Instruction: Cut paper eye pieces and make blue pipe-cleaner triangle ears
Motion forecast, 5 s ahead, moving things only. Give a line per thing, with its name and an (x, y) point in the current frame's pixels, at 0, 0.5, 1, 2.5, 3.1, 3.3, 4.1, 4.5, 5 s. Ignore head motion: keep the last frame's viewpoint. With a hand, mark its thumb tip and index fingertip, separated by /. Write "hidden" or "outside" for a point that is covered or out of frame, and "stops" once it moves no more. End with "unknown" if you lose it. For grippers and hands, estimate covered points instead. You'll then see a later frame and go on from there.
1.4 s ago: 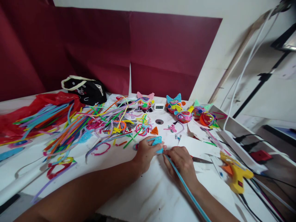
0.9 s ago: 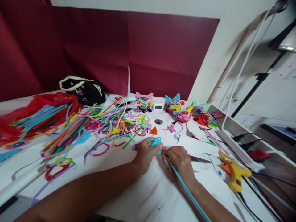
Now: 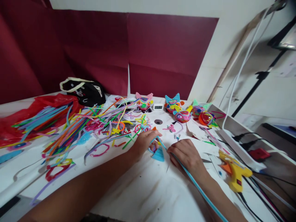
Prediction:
long light-blue pipe cleaner: (184, 168) (196, 166) (171, 170) (167, 151) (165, 150) (165, 150) (161, 157) (162, 157) (163, 152)
left hand: (159, 132)/(162, 137) (161, 135)/(161, 141) (163, 140)/(163, 146) (165, 142)/(164, 144) (167, 146)/(162, 145) (167, 146)/(162, 145) (166, 144)/(167, 143) (166, 145)/(167, 149) (164, 142)/(164, 149)
right hand: (170, 151)/(168, 153) (172, 145)/(168, 151) (167, 152)/(170, 155) (173, 144)/(175, 147) (172, 145)/(174, 148) (170, 146)/(173, 148) (168, 149)/(168, 151) (168, 148)/(169, 150) (170, 146)/(169, 148)

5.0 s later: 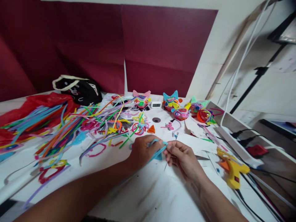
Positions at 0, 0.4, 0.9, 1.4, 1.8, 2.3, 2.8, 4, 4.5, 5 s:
long light-blue pipe cleaner: (160, 151) (159, 152) (158, 153) (159, 155) (167, 144) (166, 142) (168, 145) (171, 150) (172, 148) (170, 144)
left hand: (161, 142)/(161, 148) (162, 140)/(161, 144) (161, 138)/(160, 147) (162, 141)/(161, 149) (165, 149)/(161, 141) (162, 148)/(161, 148) (164, 152)/(162, 154) (167, 156)/(166, 159) (166, 154)/(165, 157) (164, 150)/(163, 154)
right hand: (167, 145)/(166, 147) (167, 147)/(166, 151) (162, 151)/(164, 155) (165, 149)/(166, 153) (171, 143)/(172, 145) (173, 140)/(171, 145) (174, 138)/(170, 144) (168, 145)/(170, 150) (175, 138)/(172, 145) (166, 152)/(166, 150)

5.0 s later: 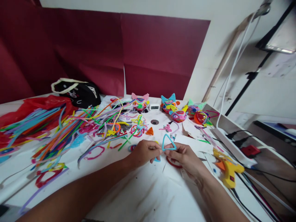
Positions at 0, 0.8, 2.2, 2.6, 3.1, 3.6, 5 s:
left hand: (162, 152)/(162, 155) (163, 154)/(161, 161) (165, 152)/(159, 147) (163, 148)/(161, 150) (163, 149)/(163, 153) (161, 149)/(157, 157) (161, 150)/(159, 159)
right hand: (164, 153)/(164, 151) (163, 155)/(164, 155) (166, 154)/(166, 159) (166, 150)/(169, 152) (164, 154)/(167, 155) (162, 156)/(164, 155) (164, 152)/(166, 154)

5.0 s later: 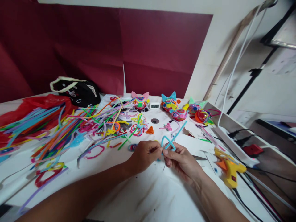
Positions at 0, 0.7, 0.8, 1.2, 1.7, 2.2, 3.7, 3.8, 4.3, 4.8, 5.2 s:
long light-blue pipe cleaner: (169, 143) (171, 143) (171, 143) (171, 144) (171, 145) (167, 140) (163, 140) (163, 140) (161, 142) stops
left hand: (161, 149)/(159, 158) (163, 152)/(163, 153) (162, 151)/(163, 153) (162, 151)/(163, 153) (163, 149)/(162, 149) (160, 144)/(159, 146) (163, 145)/(162, 146) (163, 145)/(162, 146) (163, 146)/(162, 149) (162, 145)/(160, 151) (163, 146)/(160, 151)
right hand: (164, 152)/(167, 153) (166, 150)/(167, 150) (166, 150)/(166, 149) (165, 150)/(166, 152) (166, 147)/(166, 150) (168, 148)/(169, 141) (168, 145)/(167, 145) (167, 145)/(167, 146) (166, 144)/(165, 147) (165, 146)/(164, 148) (165, 148)/(164, 150)

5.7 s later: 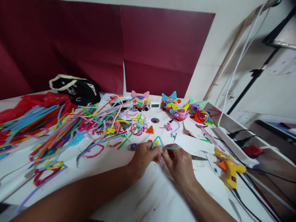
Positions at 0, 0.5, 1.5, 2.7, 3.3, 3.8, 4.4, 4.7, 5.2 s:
long light-blue pipe cleaner: (160, 144) (159, 146) (161, 146) (164, 143) (164, 143) (165, 142) (166, 143) stops
left hand: (164, 148)/(161, 154) (161, 154)/(161, 157) (162, 147)/(162, 151) (162, 143)/(160, 151) stops
right hand: (165, 150)/(164, 151) (170, 154)/(166, 157) (169, 150)/(165, 151) (167, 146)/(168, 152) (167, 144)/(168, 153) (165, 146)/(166, 152) stops

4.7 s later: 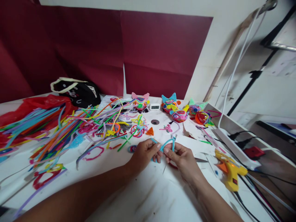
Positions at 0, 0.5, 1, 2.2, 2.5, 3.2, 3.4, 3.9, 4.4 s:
left hand: (162, 145)/(160, 152) (162, 145)/(161, 152) (165, 151)/(164, 156) (161, 150)/(161, 157) (160, 149)/(160, 156) (159, 145)/(160, 152) (160, 146)/(161, 150) stops
right hand: (165, 148)/(165, 152) (164, 149)/(166, 157) (163, 157)/(164, 160) (162, 154)/(164, 153) (162, 153)/(164, 146) (165, 150)/(165, 145) (165, 150)/(165, 147) (165, 150)/(165, 146) (167, 148)/(166, 147)

